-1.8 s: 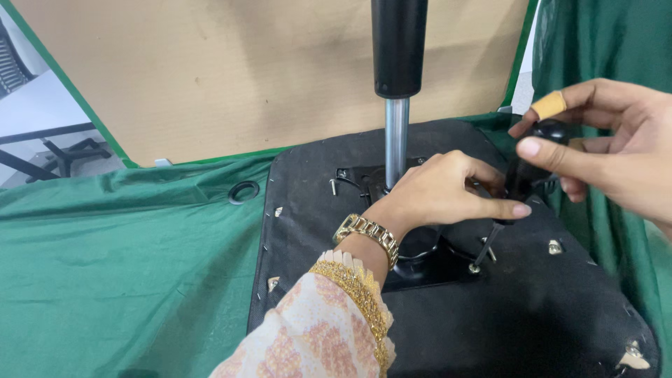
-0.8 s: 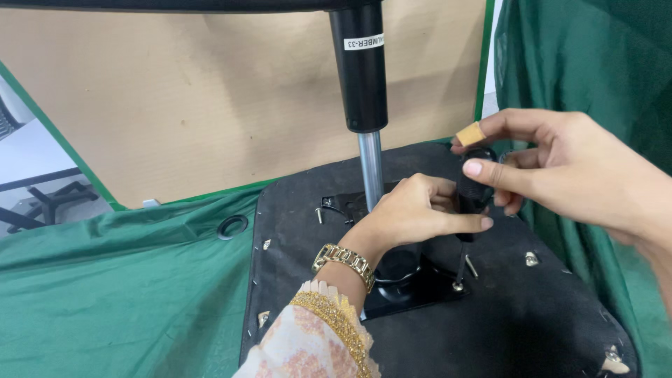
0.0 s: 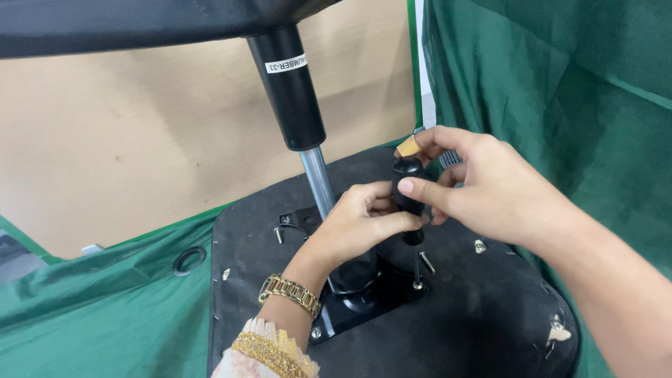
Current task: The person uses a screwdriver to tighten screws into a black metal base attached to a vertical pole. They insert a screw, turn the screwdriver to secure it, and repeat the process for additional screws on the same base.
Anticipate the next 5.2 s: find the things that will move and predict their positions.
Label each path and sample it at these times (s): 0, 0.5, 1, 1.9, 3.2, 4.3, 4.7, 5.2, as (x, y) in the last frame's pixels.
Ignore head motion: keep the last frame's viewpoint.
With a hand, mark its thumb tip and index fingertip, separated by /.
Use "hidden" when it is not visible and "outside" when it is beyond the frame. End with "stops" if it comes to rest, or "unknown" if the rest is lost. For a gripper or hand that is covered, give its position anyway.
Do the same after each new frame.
black-handled screwdriver: (412, 210) (395, 214) (395, 210) (411, 220) stops
silver screw: (418, 285) (408, 288) (403, 281) (401, 299) (404, 291) stops
left hand: (418, 221)/(422, 208) (402, 211)/(405, 201) (405, 210)/(409, 196) (423, 230)/(408, 211) (422, 239)/(408, 228) (425, 207)/(420, 199) (429, 204)/(417, 189) (426, 212)/(418, 206)
right hand: (412, 190)/(410, 163) (383, 185)/(378, 162) (390, 183)/(383, 166) (409, 178)/(405, 163) (397, 195)/(406, 174) (397, 182)/(403, 167) (408, 179)/(425, 164) (403, 185)/(412, 171)

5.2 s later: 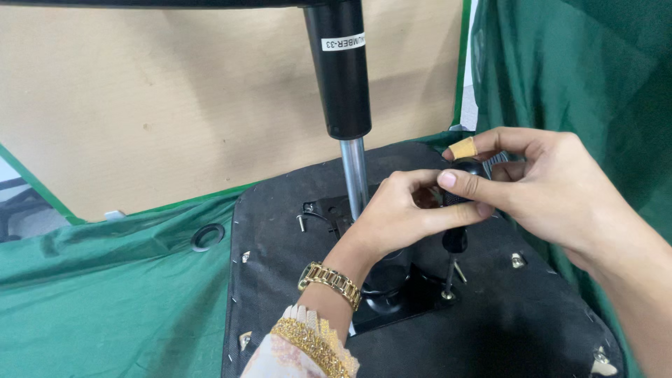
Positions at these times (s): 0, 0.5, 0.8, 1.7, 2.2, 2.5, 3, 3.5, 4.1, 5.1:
left hand: (480, 215)/(465, 206) (467, 217)/(448, 184) (472, 213)/(456, 191) (488, 222)/(453, 229) (482, 219)/(466, 199) (491, 235)/(467, 201) (485, 231)/(466, 217) (481, 229)/(462, 216) (477, 233)/(459, 225) (474, 234)/(462, 218)
right hand: (455, 182)/(462, 167) (447, 189)/(448, 175) (458, 177)/(450, 163) (481, 174)/(465, 171) (486, 168)/(475, 157) (479, 181)/(481, 159) (464, 174)/(469, 153) (470, 164)/(455, 149) (460, 169)/(447, 146) (459, 180)/(454, 147)

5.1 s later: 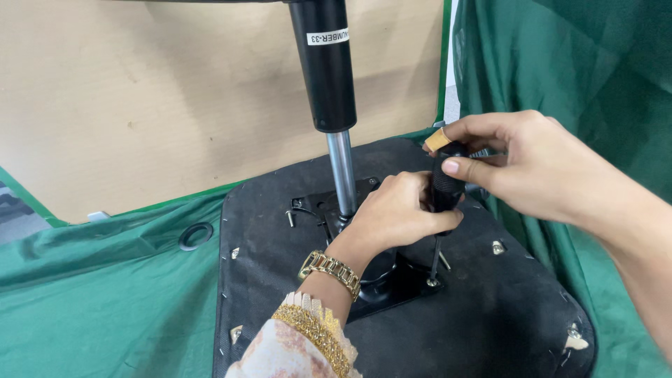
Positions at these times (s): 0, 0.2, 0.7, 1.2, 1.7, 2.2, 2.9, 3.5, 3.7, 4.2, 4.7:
left hand: (461, 220)/(451, 206) (465, 220)/(442, 206) (464, 223)/(441, 207) (468, 225)/(450, 204) (463, 224)/(447, 208) (469, 222)/(447, 212) (453, 226)/(453, 215) stops
right hand: (446, 168)/(442, 137) (457, 164)/(474, 137) (469, 150)/(447, 131) (462, 156)/(437, 117) (462, 160)/(458, 116) (459, 145)/(467, 98) (442, 161)/(436, 107) (450, 162)/(423, 112) (446, 155)/(446, 100) (445, 155)/(447, 100) (445, 160)/(479, 114)

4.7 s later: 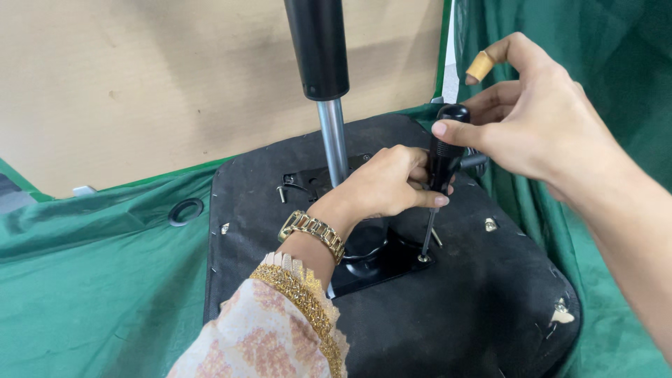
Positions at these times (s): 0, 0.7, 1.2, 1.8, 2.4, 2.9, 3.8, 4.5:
black-handled screwdriver: (441, 170) (451, 171) (486, 160) (437, 236) (427, 197) (329, 190) (375, 235) (375, 235)
left hand: (444, 206)/(443, 186) (441, 204)/(426, 186) (442, 167)/(440, 171) (433, 142)/(424, 172) (350, 156)/(367, 164) (273, 227)/(274, 225) (273, 224)/(274, 228) (256, 178)/(279, 184)
right hand: (441, 133)/(478, 83) (461, 118)/(480, 62) (517, 93)/(524, 81) (440, 246)/(436, 231) (420, 200)/(427, 184) (342, 190)/(367, 181) (407, 218)/(409, 214) (356, 167)/(356, 150)

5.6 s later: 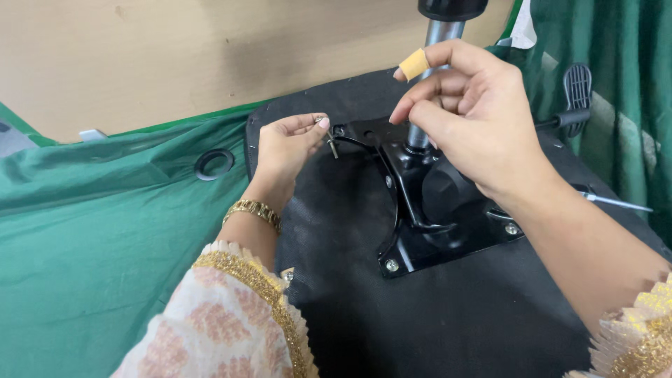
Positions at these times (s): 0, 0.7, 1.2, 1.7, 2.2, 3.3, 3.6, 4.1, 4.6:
black-handled screwdriver: (590, 196) (590, 196) (590, 196) (554, 185) hidden outside outside outside outside
silver screw: (319, 121) (333, 127) (330, 126) (333, 123) (334, 119) (341, 121) stops
left hand: (330, 119)/(330, 117) (332, 128)/(332, 121) (333, 132)/(337, 122) (335, 130)/(338, 118) (338, 123)/(335, 110) (343, 125)/(342, 118) stops
right hand: (412, 107)/(403, 75) (429, 108)/(416, 86) (525, 138)/(525, 113) (516, 205)/(502, 168) outside (332, 42)/outside (349, 33)/outside (345, 39)/outside (331, 19)/outside

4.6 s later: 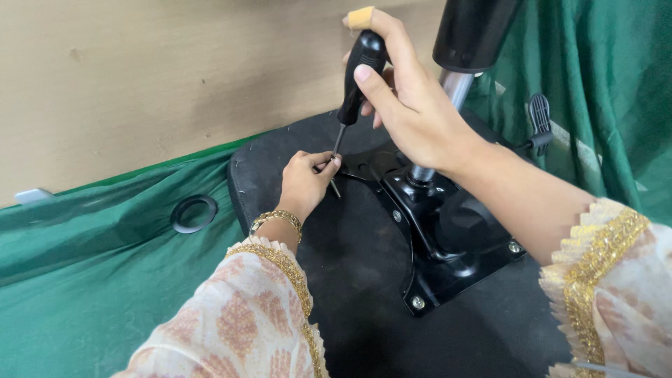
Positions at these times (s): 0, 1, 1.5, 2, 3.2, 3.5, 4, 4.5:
black-handled screwdriver: (356, 89) (326, 80) (326, 92) (332, 58) (307, 45) (281, 56) (261, 58) (268, 56)
silver screw: (336, 158) (333, 162) (338, 162) (337, 159) (326, 157) (320, 161) (314, 160) (314, 160)
left hand: (338, 162)/(334, 157) (339, 168)/(325, 160) (345, 169)/(336, 160) (337, 164)/(338, 156) (307, 185)/(330, 160) (310, 192)/(333, 164) stops
right hand: (354, 74)/(354, 19) (335, 65)/(343, 39) (337, 66)/(343, 45) (350, 64)/(357, 19) (322, 73)/(338, 12) (326, 80)/(339, 6) (329, 63)/(332, 14) (321, 60)/(344, 9)

